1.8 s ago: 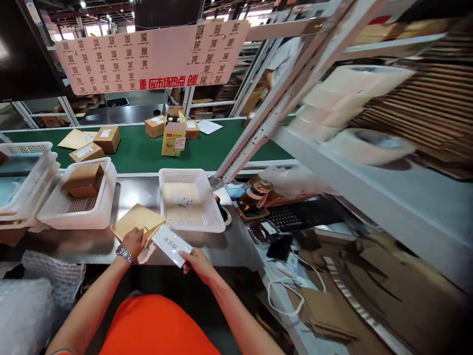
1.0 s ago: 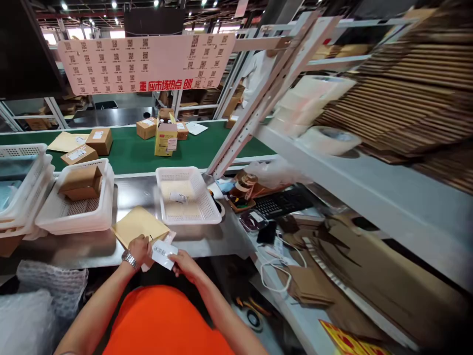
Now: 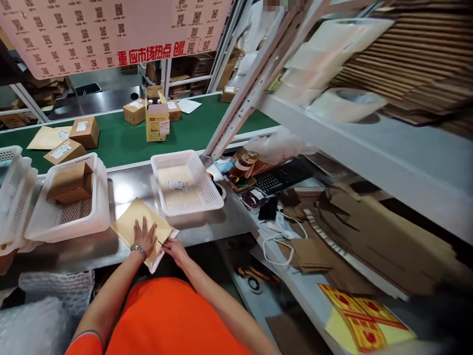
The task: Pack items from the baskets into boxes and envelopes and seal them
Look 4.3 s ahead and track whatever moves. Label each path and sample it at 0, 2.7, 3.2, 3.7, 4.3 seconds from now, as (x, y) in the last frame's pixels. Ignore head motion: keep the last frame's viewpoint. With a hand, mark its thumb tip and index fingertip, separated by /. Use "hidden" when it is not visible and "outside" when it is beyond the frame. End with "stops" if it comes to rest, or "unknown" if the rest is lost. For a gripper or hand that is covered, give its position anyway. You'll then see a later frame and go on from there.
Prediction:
left hand: (155, 238)/(154, 224) (156, 252)/(159, 230) (158, 254)/(164, 236) (158, 249)/(163, 236) (156, 262)/(160, 240)

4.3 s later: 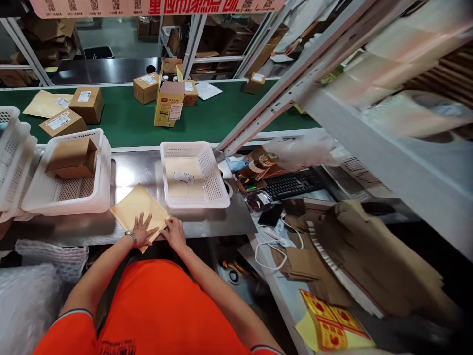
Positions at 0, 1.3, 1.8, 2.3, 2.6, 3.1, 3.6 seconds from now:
yellow padded envelope: (140, 215) (144, 209) (156, 205) stops
white shipping label: (183, 177) (183, 177) (183, 177) (184, 170) (184, 165) (186, 204) (184, 218)
white perforated plastic basket: (192, 175) (193, 172) (195, 156) stops
left hand: (151, 246)/(158, 226) (153, 242)/(163, 227) (167, 240)/(171, 222) (154, 225)/(142, 216) (151, 227)/(140, 217) (179, 214)/(169, 197) (185, 230)/(182, 233)
right hand: (162, 230)/(163, 222) (187, 196)/(185, 200) unknown

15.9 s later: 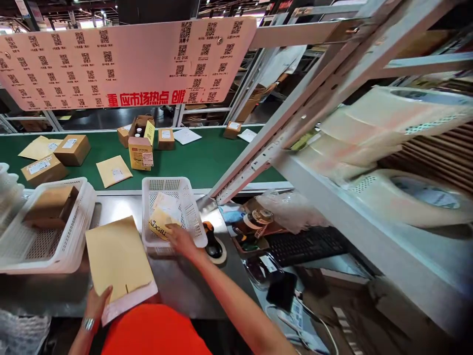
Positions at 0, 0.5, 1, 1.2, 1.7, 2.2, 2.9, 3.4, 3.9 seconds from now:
white perforated plastic basket: (171, 212) (171, 212) (169, 220) (168, 224) stops
kraft paper sleeve with black lettering: (163, 223) (161, 227) (172, 233) (177, 235) (170, 229) (150, 246) (157, 251) (154, 255) (144, 256)

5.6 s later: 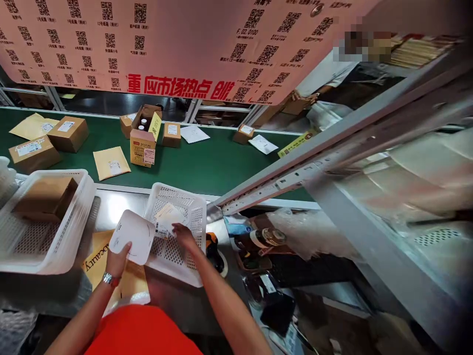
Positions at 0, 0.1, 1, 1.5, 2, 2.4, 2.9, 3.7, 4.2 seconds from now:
white rounded pouch: (132, 237) (131, 242) (133, 251) (143, 264) (121, 295) (125, 293) (112, 299) outside outside
small pale sachets: (169, 216) (169, 218) (172, 218) (147, 244) (129, 262) (131, 264) (126, 274) (141, 321) (153, 325)
left hand: (132, 240)/(128, 234) (130, 245)/(127, 239) (135, 252)/(135, 253) (145, 257)/(146, 251) (136, 273)/(137, 257) (133, 281)/(138, 259) (128, 288)/(137, 268) (142, 330)/(145, 315) (152, 327)/(151, 320)
right hand: (170, 229)/(169, 229) (175, 222)/(178, 218) (178, 225)/(182, 220) (159, 253)/(160, 246) (147, 262)/(145, 248) (157, 264)/(160, 249) (138, 289)/(144, 275) outside/(160, 297) outside/(170, 309)

